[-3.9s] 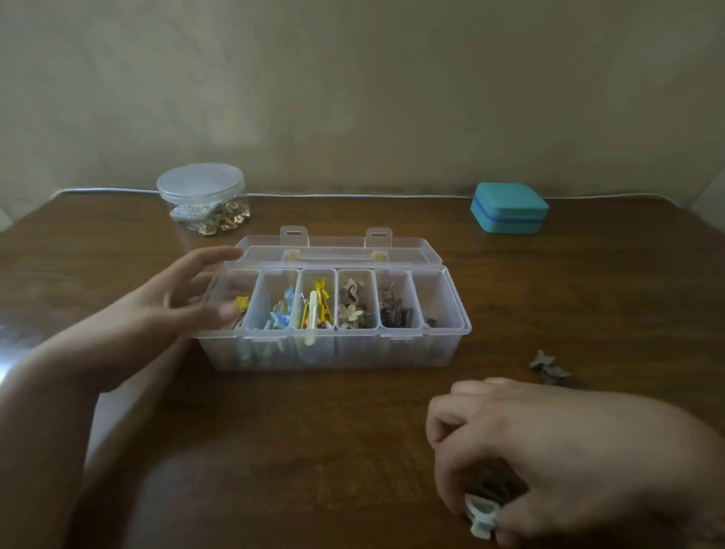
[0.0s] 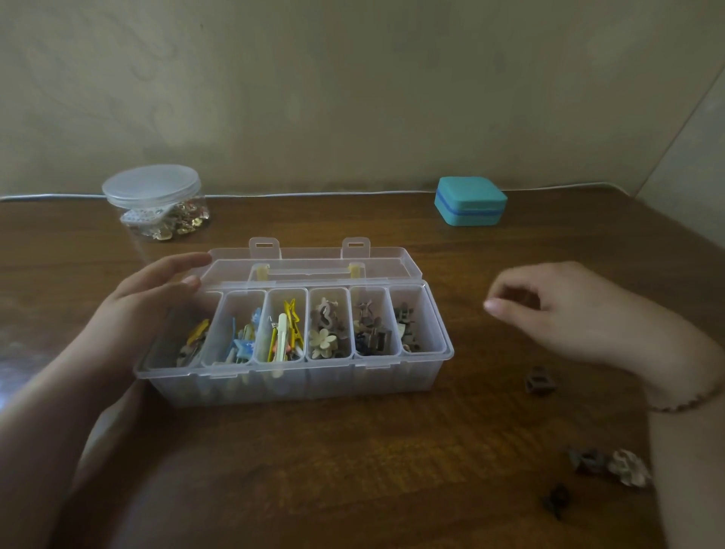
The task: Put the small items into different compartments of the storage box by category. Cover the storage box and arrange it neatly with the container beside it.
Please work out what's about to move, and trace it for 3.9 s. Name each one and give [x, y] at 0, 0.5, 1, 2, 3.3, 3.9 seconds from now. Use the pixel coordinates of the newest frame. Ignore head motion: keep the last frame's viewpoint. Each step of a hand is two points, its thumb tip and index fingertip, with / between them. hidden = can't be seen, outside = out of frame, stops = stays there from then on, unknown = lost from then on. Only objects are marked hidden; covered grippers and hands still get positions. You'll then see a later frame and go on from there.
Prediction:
beige flower hair clip: [629, 467] [629, 467] [629, 467] [527, 349] [482, 375] [482, 375]
dark gray hair clip: [587, 460] [587, 460] [587, 460] [587, 460] [609, 495] hidden
right hand: [474, 306]/[478, 315] [467, 288]/[469, 282] [468, 245]/[466, 239] [524, 354]/[525, 340] [558, 543]/[530, 476] [495, 333]/[482, 312]

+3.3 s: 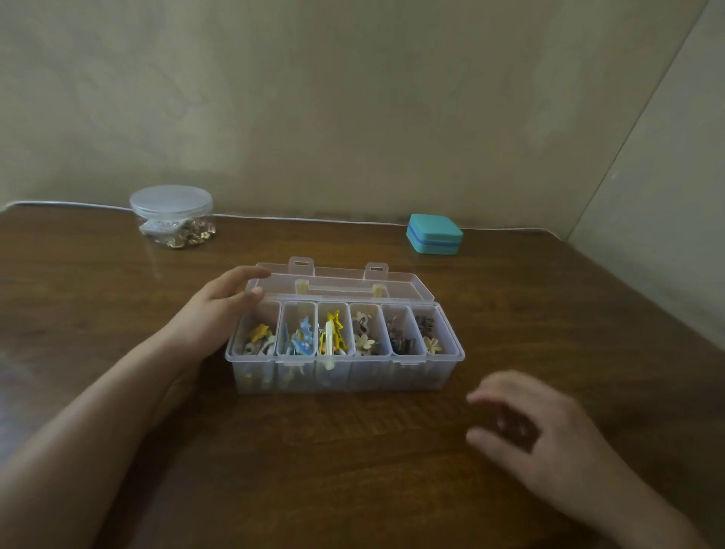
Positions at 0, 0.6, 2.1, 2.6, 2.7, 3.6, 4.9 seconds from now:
clear compartment storage box with yellow handle: [344, 337] [344, 337] [361, 344] [358, 335] [360, 335] [343, 283] [323, 206]
round clear lidded jar: [174, 216] [174, 216] [174, 216] [174, 216] [174, 216] [174, 216] [187, 185]
left hand: [263, 287]/[277, 270] [265, 281]/[256, 248] [314, 382]/[302, 274] [313, 360]/[301, 283] [309, 363]/[282, 287] [274, 290]/[253, 246] [213, 198]/[174, 167]
right hand: [474, 440]/[461, 407] [443, 318]/[435, 304] [416, 366]/[409, 327] [409, 353]/[408, 317] [410, 354]/[410, 311] [397, 294]/[408, 262] [366, 234]/[382, 190]

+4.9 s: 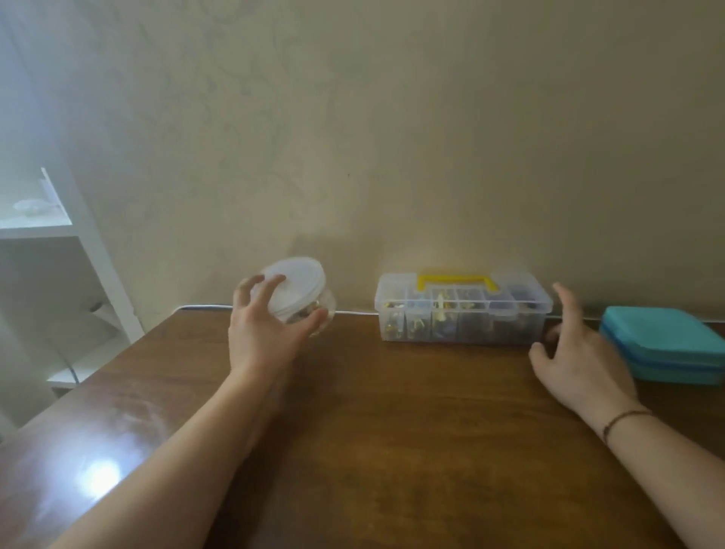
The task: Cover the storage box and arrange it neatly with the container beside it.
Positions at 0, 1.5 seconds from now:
round clear lidded jar: [297, 297] [411, 270]
teal square case: [664, 344] [643, 298]
left hand: [323, 308]/[287, 275] [428, 378]/[404, 347]
right hand: [530, 344]/[554, 280] [614, 324]/[676, 292]

